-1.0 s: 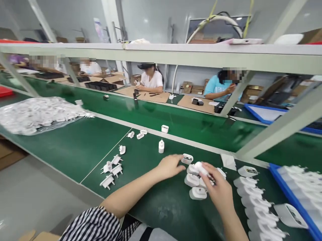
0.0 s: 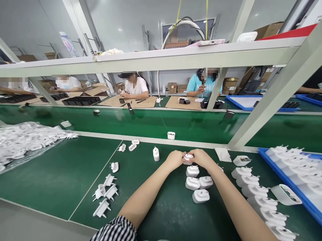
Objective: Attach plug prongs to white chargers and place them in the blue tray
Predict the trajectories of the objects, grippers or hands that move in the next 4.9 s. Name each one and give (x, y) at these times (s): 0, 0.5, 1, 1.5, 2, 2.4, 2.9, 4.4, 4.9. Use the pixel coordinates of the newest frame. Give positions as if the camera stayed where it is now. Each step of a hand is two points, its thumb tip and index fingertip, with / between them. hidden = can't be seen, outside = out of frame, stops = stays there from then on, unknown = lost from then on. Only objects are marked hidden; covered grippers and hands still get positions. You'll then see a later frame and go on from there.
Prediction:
white charger body: (171, 135) (171, 135) (171, 135) (171, 135) (193, 140) (169, 160) stops
bunch of white chargers: (198, 184) (198, 184) (198, 184) (198, 184) (198, 184) (198, 184) (198, 184) outside outside
left hand: (187, 161)/(186, 155) (188, 165)/(185, 160) (188, 168)/(183, 165) (186, 171)/(182, 162) (116, 204)/(107, 188) (125, 180)/(107, 167) (181, 208)/(175, 174) outside outside
right hand: (190, 160)/(187, 158) (192, 162)/(189, 162) (191, 164)/(190, 165) (194, 160)/(190, 153) (193, 140)/(189, 137) (171, 157)/(165, 145) (243, 191)/(235, 169) outside outside

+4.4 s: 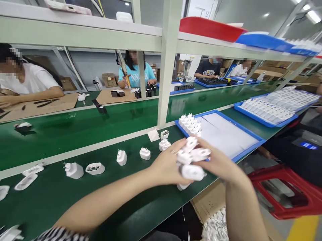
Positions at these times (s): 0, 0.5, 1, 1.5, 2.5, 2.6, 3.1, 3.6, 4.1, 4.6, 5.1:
white charger body: (121, 157) (121, 157) (121, 157) (121, 157) (121, 157) (121, 157) (121, 157) (121, 157) (121, 157) (121, 157) (130, 153)
bunch of white chargers: (193, 159) (209, 136) (210, 138) (211, 145) (210, 139) (207, 139) (211, 147) (208, 142) (206, 140) (201, 140) (196, 139)
left hand: (191, 180)/(187, 141) (211, 144)/(211, 131) (217, 148)/(220, 141) (204, 131)/(207, 130) (217, 155)/(219, 147) (216, 153)/(217, 146) (207, 145)/(210, 143) (204, 139)/(208, 141) (183, 134)/(185, 132) (86, 158)/(92, 157) (131, 157)/(130, 148)
right hand: (191, 161)/(187, 135) (210, 138)/(203, 131) (213, 138)/(206, 134) (213, 141)/(206, 134) unknown

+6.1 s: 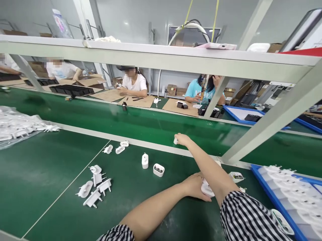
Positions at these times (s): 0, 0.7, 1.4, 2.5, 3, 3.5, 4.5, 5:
white charger body: (207, 190) (210, 182) outside outside outside outside hidden hidden
white charger body: (176, 140) (172, 165) stops
white charger with prongs: (208, 183) (210, 175) outside outside outside outside hidden hidden
row of white chargers: (242, 208) (242, 208) (242, 208) (242, 208) (242, 208) (242, 208) (242, 208) (271, 228)
left hand: (211, 202)/(212, 177) (213, 193)/(208, 170) outside outside outside unknown
right hand: (175, 142)/(174, 139) outside/(305, 227) outside outside outside unknown

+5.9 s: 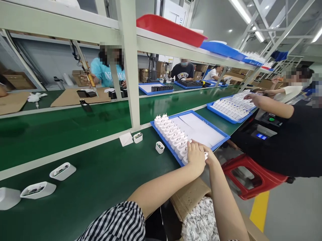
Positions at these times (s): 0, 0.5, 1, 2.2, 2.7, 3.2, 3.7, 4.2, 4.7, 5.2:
white charger body: (38, 190) (38, 190) (38, 190) (38, 190) (38, 190) (29, 191) (45, 183) (46, 182) (47, 192) (41, 199)
white charger body: (62, 171) (62, 171) (62, 171) (62, 171) (62, 171) (62, 171) (62, 172) (61, 173) (64, 182) (64, 183)
white charger body: (159, 147) (159, 147) (159, 147) (159, 147) (159, 147) (154, 148) (139, 143) (138, 142) (137, 143) (83, 198)
left hand: (204, 159)/(199, 146) (211, 158)/(207, 156) (204, 142)/(197, 141) (164, 166)/(164, 168) (162, 169)/(162, 169) (42, 200)/(46, 181) (55, 186)/(53, 173) (56, 180)/(54, 176) (57, 191)/(59, 183) (47, 240)/(59, 215)
right hand: (197, 141)/(189, 139) (196, 141)/(194, 139) (205, 151)/(202, 136) (169, 120)/(168, 117) (160, 125)/(160, 121) (147, 148)/(152, 141) (132, 145)/(144, 133) (132, 144)/(143, 132) (134, 146)/(142, 138) (95, 194)/(85, 188)

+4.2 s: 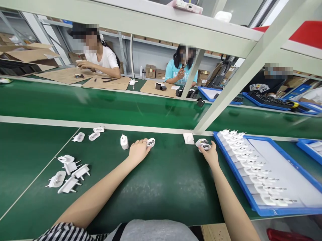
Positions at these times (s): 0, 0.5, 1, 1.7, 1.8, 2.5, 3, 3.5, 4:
white charger body: (142, 144) (144, 151) (141, 154) stops
white charger body: (150, 143) (153, 150) stops
white charger body: (205, 147) (205, 147) (166, 171) (161, 170) (161, 170) (161, 170) (162, 170) (163, 170) (164, 171)
white plug prong cap: hidden hidden (79, 173) (84, 169) (85, 168) (161, 179) (163, 167) stops
left hand: (149, 146)/(147, 142) (150, 154)/(150, 149) (151, 184)/(152, 172) (87, 175)/(82, 165) (87, 173)/(84, 164) (160, 182)/(156, 178) (162, 173)/(162, 163) (163, 170)/(162, 166) (161, 174)/(161, 171)
right hand: (199, 146)/(211, 140) (202, 149)/(208, 144) (172, 173)/(164, 162) (164, 175)/(164, 158) (166, 173)/(167, 157) (156, 180)/(155, 170) (165, 169)/(163, 164) (167, 170)/(164, 165) (164, 172)/(161, 168)

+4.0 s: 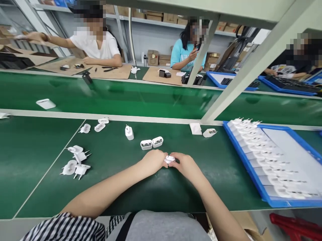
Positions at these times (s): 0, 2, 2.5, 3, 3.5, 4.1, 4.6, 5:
white charger body: (146, 145) (146, 145) (146, 144) (154, 166) (156, 168) (160, 170) (162, 174) (166, 172)
white charger body: (170, 161) (199, 152) stops
white plug prong cap: (170, 159) (203, 150) stops
white plug prong cap: (81, 157) (112, 163) (170, 159) (154, 166) (154, 166) (156, 168) (159, 174) (164, 171)
left hand: (167, 164)/(166, 161) (119, 160)/(120, 154) (145, 151)/(144, 142) (155, 171)/(156, 161) (156, 173)/(157, 163) (154, 175)/(149, 173) (161, 182)/(161, 173) (158, 174)/(159, 174)
right hand: (170, 162)/(167, 158) (179, 175)/(175, 157) (170, 159)/(168, 154) (158, 166)/(153, 163) (157, 168)/(153, 163) (158, 168)/(155, 170) (163, 176)/(161, 176) (164, 172)/(164, 173)

